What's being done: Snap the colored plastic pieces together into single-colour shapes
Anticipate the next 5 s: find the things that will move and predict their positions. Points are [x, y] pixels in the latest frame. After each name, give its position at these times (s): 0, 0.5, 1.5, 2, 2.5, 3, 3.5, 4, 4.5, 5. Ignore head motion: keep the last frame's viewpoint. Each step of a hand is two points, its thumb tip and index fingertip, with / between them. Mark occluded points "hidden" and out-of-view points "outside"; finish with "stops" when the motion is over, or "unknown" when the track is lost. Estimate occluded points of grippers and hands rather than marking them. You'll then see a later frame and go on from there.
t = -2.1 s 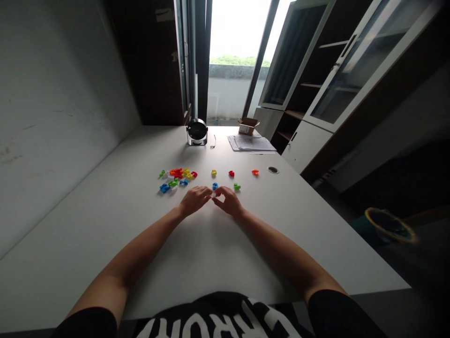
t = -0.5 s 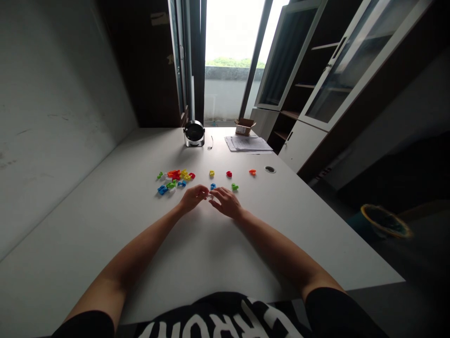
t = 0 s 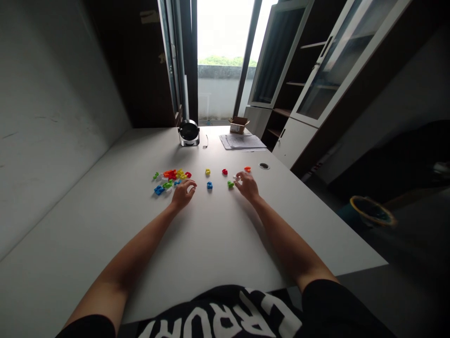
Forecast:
white plastic piece: [236, 179] [253, 183] [255, 184] stops
green plastic piece: [167, 185] hidden hidden hidden hidden hidden hidden hidden [179, 189] [191, 190]
left hand: [195, 188]/[198, 188] [168, 179]/[169, 177] [173, 185]/[171, 182] [173, 186]/[168, 185] [177, 187]/[177, 180] [176, 186]/[181, 177] [180, 187]/[184, 182] [185, 195]/[190, 188] [180, 191]/[186, 187] [193, 185]/[192, 186]
right hand: [236, 182]/[237, 179] [252, 183]/[254, 183] [243, 178]/[243, 180] [210, 194]/[210, 198] [209, 203]/[209, 206] stops

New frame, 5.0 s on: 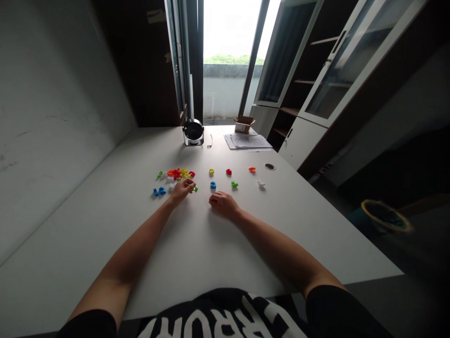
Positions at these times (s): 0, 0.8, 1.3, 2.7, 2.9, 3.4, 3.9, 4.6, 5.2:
green plastic piece: [194, 190] [210, 194] [209, 195] [211, 191] [210, 192] [212, 194] [218, 190] [240, 183] [238, 184]
left hand: [196, 184]/[195, 185] [209, 192]/[208, 189] [208, 191]/[209, 193] [210, 194]/[211, 189] [211, 195]/[211, 190] [212, 197]/[212, 192] [207, 194]/[209, 192] stops
right hand: [212, 202]/[211, 205] [212, 199]/[212, 194] [213, 198]/[212, 194] [214, 194]/[214, 192] [213, 194]/[214, 193] [213, 196]/[213, 194] [218, 193]/[219, 190] [240, 187]/[240, 185] [235, 187]/[235, 179]

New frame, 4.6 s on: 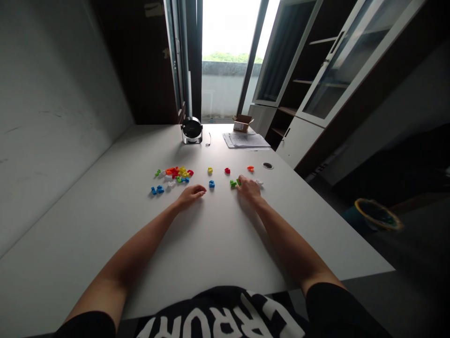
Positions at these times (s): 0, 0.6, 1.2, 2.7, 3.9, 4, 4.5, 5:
left hand: [206, 193]/[207, 192] [205, 193]/[207, 193] [205, 194]/[207, 193] [205, 194]/[207, 193] [205, 194]/[207, 193] [205, 194]/[207, 193] [188, 184]/[189, 182] [187, 184]/[186, 178]
right hand: [239, 186]/[239, 183] [233, 186]/[233, 178] [232, 187]/[230, 185] [231, 187]/[232, 185] [229, 188]/[232, 182] [231, 186]/[236, 182] stops

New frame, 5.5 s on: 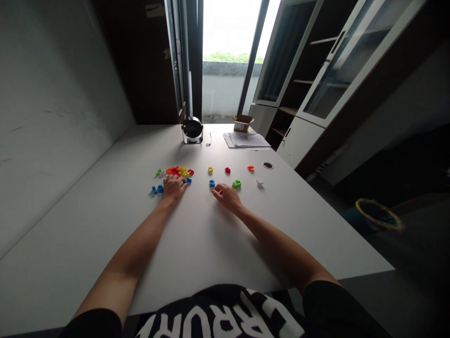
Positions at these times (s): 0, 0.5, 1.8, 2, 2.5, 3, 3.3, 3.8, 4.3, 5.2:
blue plastic piece: [188, 181] [205, 186] [210, 189] [211, 190] [211, 191] [211, 191] [211, 192] [210, 194] [202, 184] [210, 182]
left hand: [187, 184]/[186, 182] [200, 188]/[202, 187] [207, 192]/[207, 189] [208, 193]/[207, 191] [208, 194]/[209, 191] [209, 194]/[209, 190] [209, 197]/[212, 189] [209, 200]/[213, 191] [203, 188]/[203, 182] [210, 187]/[209, 180]

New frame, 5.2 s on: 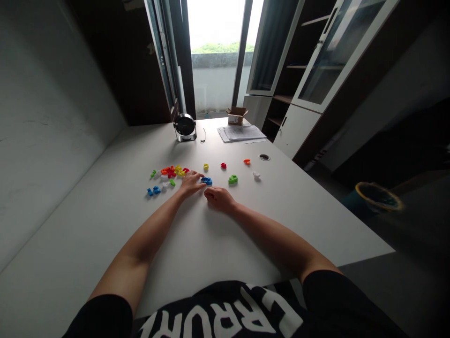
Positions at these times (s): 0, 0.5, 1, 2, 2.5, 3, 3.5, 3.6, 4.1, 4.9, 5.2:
blue plastic piece: [156, 190] [156, 190] [155, 190] [205, 187] stops
left hand: [206, 184]/[205, 178] [192, 183]/[193, 178] [155, 194]/[160, 188] [204, 192]/[205, 188] stops
right hand: [209, 195]/[207, 198] [212, 190]/[211, 193] [211, 191]/[210, 193] [209, 187]/[208, 186] [206, 189]/[206, 187] [207, 191]/[205, 188] [208, 189]/[206, 185] [207, 189]/[206, 186] stops

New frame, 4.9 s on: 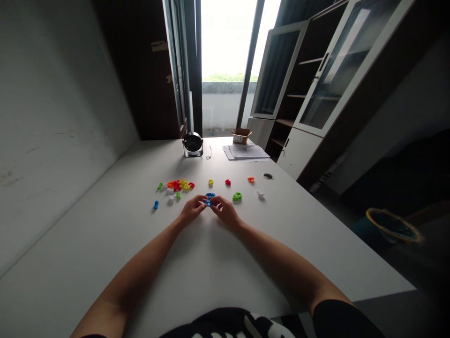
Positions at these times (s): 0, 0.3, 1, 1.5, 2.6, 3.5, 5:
blue plastic piece: [208, 203] [210, 204] [208, 203] [209, 206] [216, 197] stops
blue plastic piece: [156, 205] [156, 205] [156, 205] [156, 205] [156, 205] [156, 205] [161, 218]
left hand: [207, 205]/[208, 200] [207, 205]/[209, 203] [207, 204]/[208, 200] [208, 205]/[208, 202] [208, 210]/[211, 202] [202, 206]/[204, 201] [168, 218]/[168, 209]
right hand: [211, 206]/[210, 203] [212, 207]/[210, 205] [211, 209]/[208, 200] [210, 210]/[207, 202] [222, 198]/[221, 198] [222, 199]/[222, 200] [218, 201]/[219, 204]

